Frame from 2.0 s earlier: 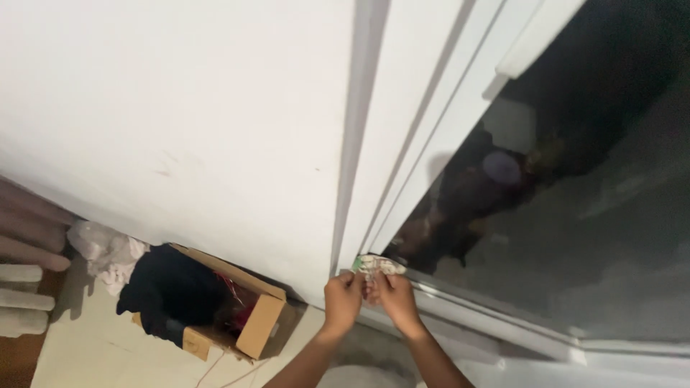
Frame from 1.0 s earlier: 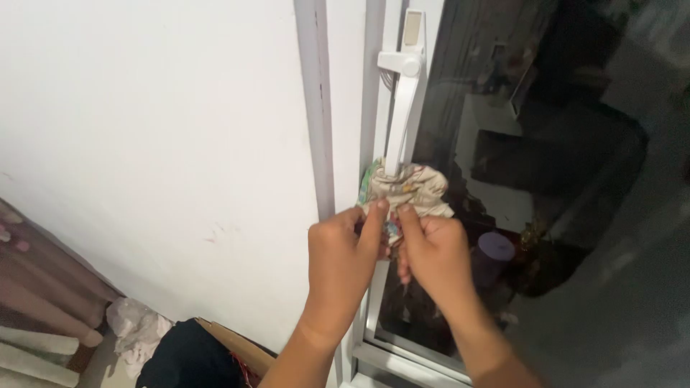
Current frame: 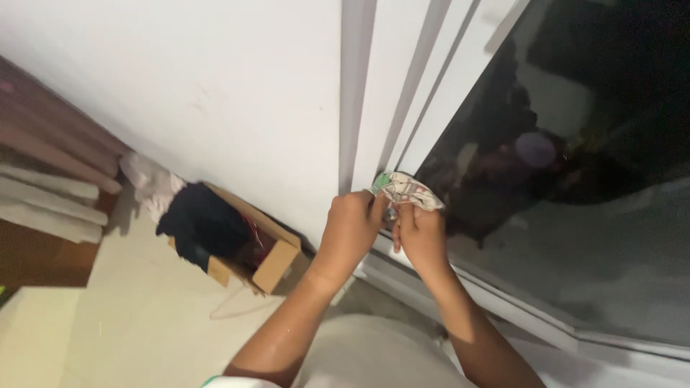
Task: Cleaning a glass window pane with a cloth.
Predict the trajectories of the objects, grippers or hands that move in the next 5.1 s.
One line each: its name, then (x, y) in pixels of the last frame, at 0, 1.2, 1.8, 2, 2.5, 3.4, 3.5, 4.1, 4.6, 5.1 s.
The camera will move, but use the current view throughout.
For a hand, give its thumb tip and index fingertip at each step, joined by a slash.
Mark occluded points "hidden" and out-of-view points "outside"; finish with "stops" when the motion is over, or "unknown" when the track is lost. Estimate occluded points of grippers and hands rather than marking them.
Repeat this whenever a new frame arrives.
patterned cream cloth: (404, 192) (387, 235) (441, 254) (484, 269) (571, 299) (574, 308) (547, 299) (422, 259) (398, 248) (415, 254)
left hand: (386, 197)/(379, 216) (377, 243)/(370, 243) (431, 259)/(423, 260) (471, 274)/(461, 275) (564, 308)/(551, 308) (558, 308)/(548, 310) (536, 301)/(527, 304) (412, 261)/(409, 266) (386, 251)/(382, 256) (407, 259)/(399, 258)
right hand: (404, 200)/(395, 238) (385, 242)/(380, 254) (434, 259)/(426, 274) (479, 273)/(465, 281) (560, 307)/(542, 313) (561, 316)/(546, 329) (539, 308)/(527, 320) (419, 268)/(415, 278) (393, 258)/(389, 270) (411, 262)/(403, 281)

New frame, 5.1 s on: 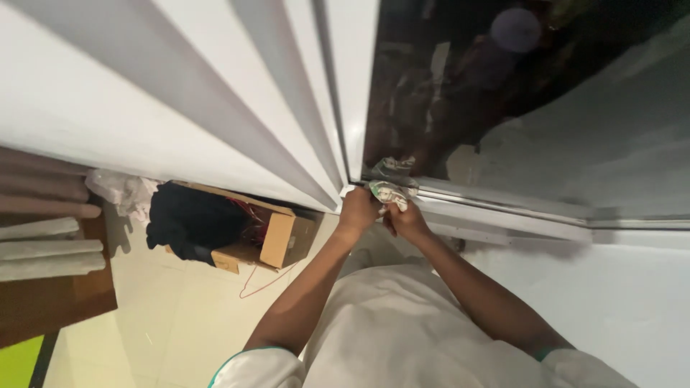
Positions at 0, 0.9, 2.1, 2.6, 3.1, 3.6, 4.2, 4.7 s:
patterned cream cloth: (389, 195) (551, 206) (544, 215) (467, 209) (382, 201) (357, 197) (379, 198) (449, 211)
left hand: (381, 203)/(374, 204) (537, 213)/(527, 217) (536, 214)/(529, 221) (455, 211)/(454, 220) (372, 213)/(373, 216) (344, 204)/(347, 209) (372, 209)/(369, 213) (438, 213)/(434, 218)
right hand: (388, 204)/(385, 225) (550, 213)/(531, 229) (540, 225)/(527, 235) (465, 217)/(460, 227) (383, 211)/(384, 227) (352, 209)/(365, 216) (380, 207)/(382, 219) (447, 220)/(444, 227)

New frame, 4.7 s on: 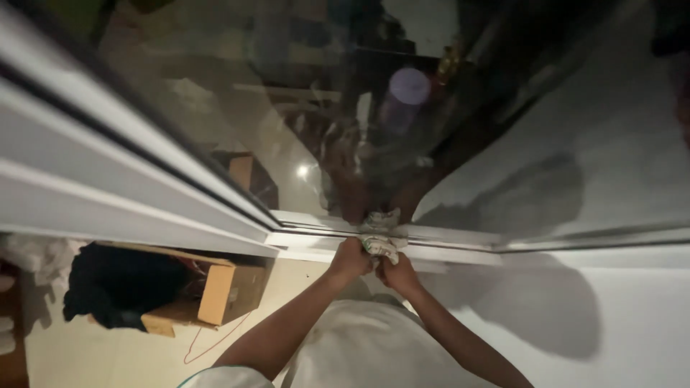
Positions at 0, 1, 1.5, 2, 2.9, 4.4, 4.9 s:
patterned cream cloth: (382, 248) (493, 243) (494, 244) (436, 247) (311, 253) (371, 246) (455, 237)
left hand: (369, 254)/(366, 258) (484, 254)/(480, 260) (485, 255)/(482, 260) (429, 248)/(430, 254) (300, 263)/(305, 264) (355, 248)/(357, 257) (447, 241)/(446, 250)
right hand: (383, 255)/(382, 261) (491, 251)/(483, 263) (492, 256)/(486, 266) (439, 253)/(436, 261) (315, 265)/(313, 280) (374, 253)/(368, 259) (452, 243)/(449, 247)

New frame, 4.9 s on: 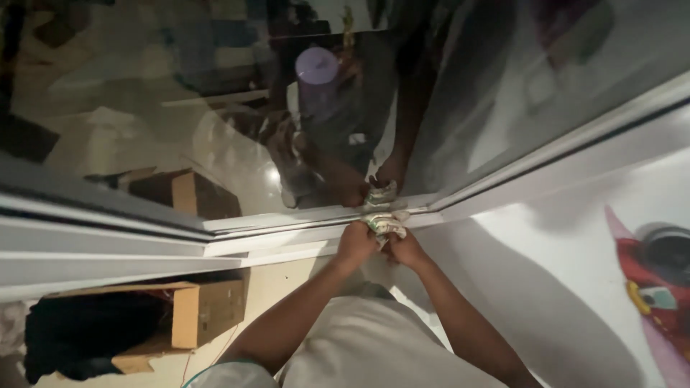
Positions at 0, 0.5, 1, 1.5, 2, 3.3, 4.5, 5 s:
patterned cream cloth: (385, 225) (420, 216) (418, 220) (362, 237) (274, 259) (252, 266) (416, 217) (424, 225)
left hand: (373, 232)/(375, 240) (410, 222)/(411, 233) (406, 228)/(406, 238) (352, 243)/(352, 250) (265, 266)/(273, 275) (236, 284)/(241, 291) (407, 232)/(409, 237) (414, 233)/(417, 238)
right hand: (384, 232)/(386, 235) (422, 223)/(414, 230) (420, 227)/(415, 237) (367, 244)/(369, 246) (278, 271)/(281, 285) (262, 273)/(270, 274) (420, 223)/(415, 237) (428, 231)/(422, 247)

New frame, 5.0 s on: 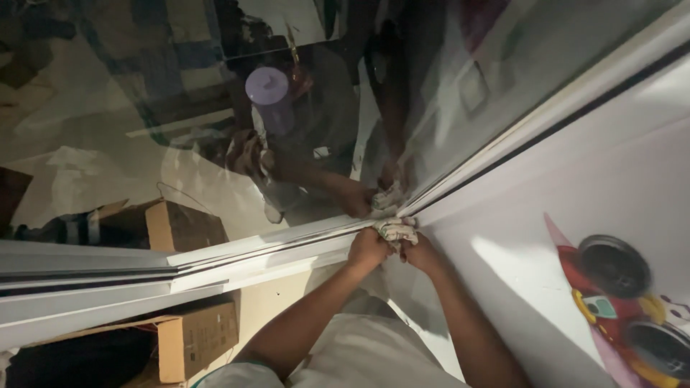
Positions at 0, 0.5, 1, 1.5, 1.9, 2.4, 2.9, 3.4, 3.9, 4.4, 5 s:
patterned cream cloth: (398, 232) (383, 232) (316, 262) (226, 290) (197, 302) (209, 296) (272, 273) (355, 246) (403, 232) (401, 238) (341, 256)
left hand: (386, 242)/(391, 246) (368, 245)/(373, 255) (303, 272)/(311, 279) (221, 302)/(229, 306) (190, 311)/(200, 313) (198, 310)/(205, 315) (261, 290)/(264, 294) (350, 261)/(352, 265) (397, 244)/(399, 248) (389, 248)/(391, 251) (329, 267)/(334, 272)
right hand: (405, 237)/(400, 253) (383, 241)/(383, 248) (325, 273)/(323, 282) (233, 304)/(237, 317) (192, 312)/(196, 326) (220, 306)/(219, 311) (283, 281)/(283, 286) (358, 252)/(363, 260) (404, 235)/(402, 240) (404, 237)/(401, 242) (349, 272)/(350, 264)

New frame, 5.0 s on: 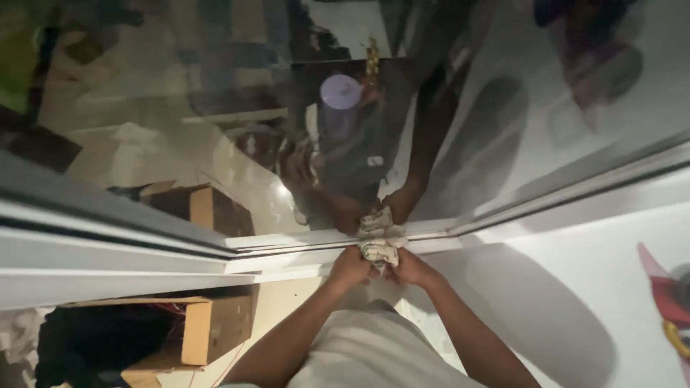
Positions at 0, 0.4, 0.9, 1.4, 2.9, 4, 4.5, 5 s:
patterned cream cloth: (381, 253) (326, 267) (254, 284) (242, 289) (398, 253) (421, 244) (356, 255) (270, 278)
left hand: (371, 262)/(374, 267) (315, 274)/(319, 274) (238, 304)/(255, 294) (231, 302)/(245, 298) (388, 262)/(395, 262) (420, 256)/(416, 259) (352, 265)/(354, 271) (265, 291)/(267, 292)
right hand: (386, 270)/(386, 263) (334, 280)/(330, 280) (272, 293)/(266, 300) (263, 294)/(255, 302) (403, 260)/(400, 268) (424, 250)/(423, 259) (368, 268)/(367, 271) (285, 285)/(288, 300)

